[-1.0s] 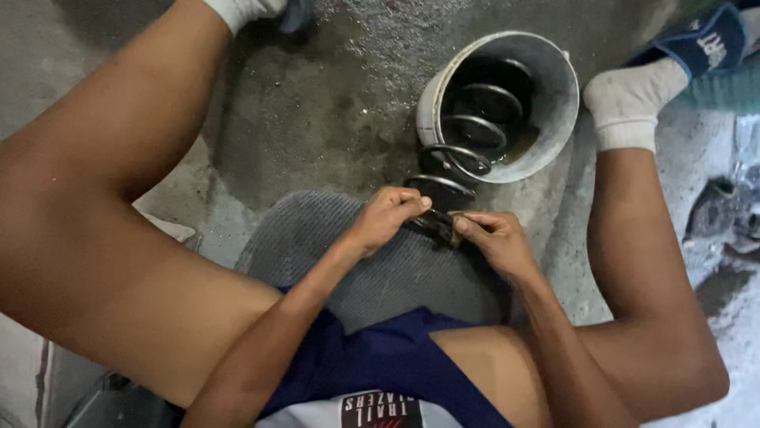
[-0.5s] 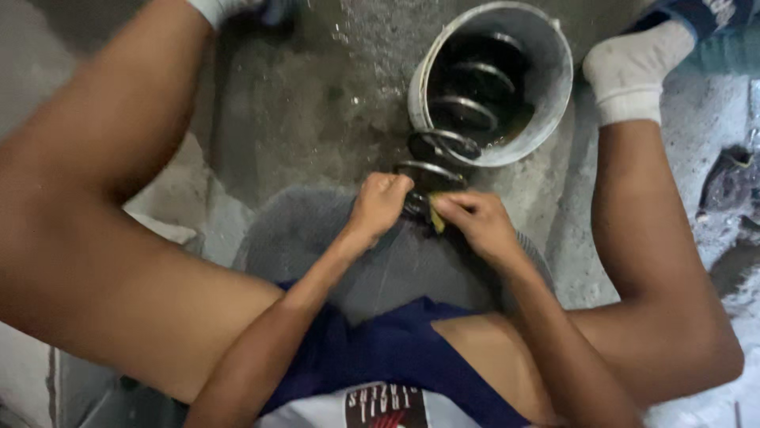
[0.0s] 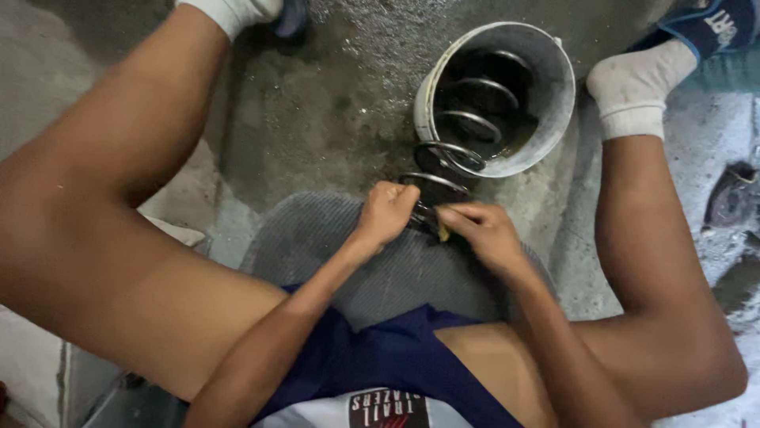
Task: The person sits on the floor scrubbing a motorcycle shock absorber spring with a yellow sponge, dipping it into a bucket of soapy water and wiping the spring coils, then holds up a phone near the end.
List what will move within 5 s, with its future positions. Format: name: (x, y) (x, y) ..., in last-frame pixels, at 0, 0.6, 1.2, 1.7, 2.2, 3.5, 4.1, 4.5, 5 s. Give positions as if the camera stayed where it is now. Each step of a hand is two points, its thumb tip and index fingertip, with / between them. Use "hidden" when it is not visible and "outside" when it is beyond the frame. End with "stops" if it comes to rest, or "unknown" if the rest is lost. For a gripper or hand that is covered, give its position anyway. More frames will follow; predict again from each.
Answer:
yellow and black scrubbing pad: (443, 227) (449, 231) (448, 228) (432, 222) (464, 217) (431, 234) (451, 241) (427, 236) (431, 230)
left hand: (412, 187)/(403, 208) (415, 186)/(405, 203) (415, 181)/(403, 199) (401, 179)/(393, 196) (389, 178)/(397, 191) (407, 187)/(407, 199) stops
right hand: (444, 215)/(438, 215) (450, 216)/(446, 214) (449, 213)/(443, 209) (432, 204)/(432, 208) (469, 208)/(460, 208) (433, 218)/(430, 221) (448, 222)/(441, 224) (431, 217)/(428, 221) (431, 213)/(431, 224)

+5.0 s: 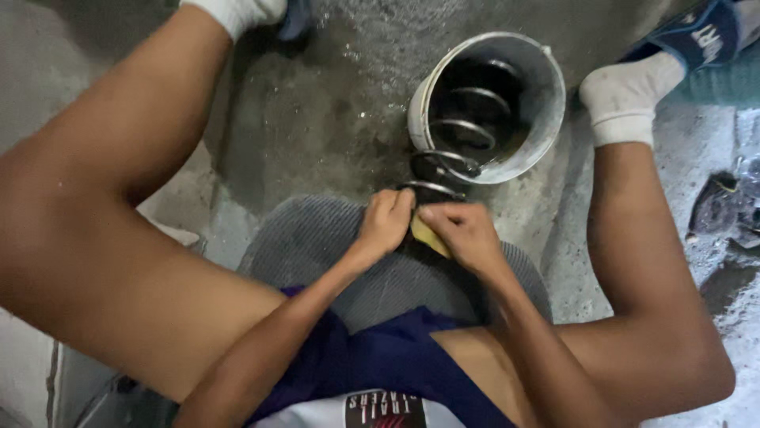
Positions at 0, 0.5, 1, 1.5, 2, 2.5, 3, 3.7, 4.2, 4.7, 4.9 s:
black metal coil spring: (456, 150) (454, 141) (449, 141) (456, 140) (459, 139) (463, 138) (450, 139) (455, 137) (453, 134) (444, 136) (439, 137)
yellow and black scrubbing pad: (427, 233) (419, 231) (439, 232) (422, 222) (446, 231) (438, 221) (494, 208) (506, 171) (515, 146) (540, 116) (524, 127)
left hand: (405, 193)/(403, 208) (392, 182)/(397, 201) (398, 178)/(394, 196) (408, 175)/(406, 190) (410, 168)/(406, 186) (415, 173)/(410, 192) (393, 166)/(384, 193) (393, 144)/(406, 165) (384, 142)/(402, 165) (395, 155)/(388, 171) (386, 155)/(384, 172)
right hand: (427, 216)/(427, 227) (418, 210)/(418, 208) (443, 216)/(437, 214) (425, 207)/(421, 209) (450, 212)/(441, 211) (440, 205)/(438, 208) (491, 202)/(487, 198) (496, 159)/(504, 150) (519, 144)/(519, 138) (574, 107)/(537, 95) (556, 118)/(522, 101)

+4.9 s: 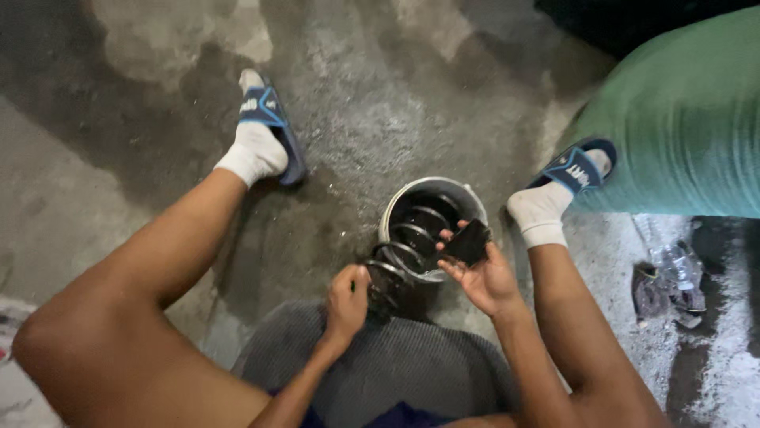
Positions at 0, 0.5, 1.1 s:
yellow and black scrubbing pad: (467, 243) (449, 272) (424, 321)
left hand: (362, 270)/(362, 283) (381, 271)/(384, 287) (366, 277)/(374, 298)
right hand: (488, 235)/(462, 224) (469, 265)/(446, 255) (431, 310)/(420, 308)

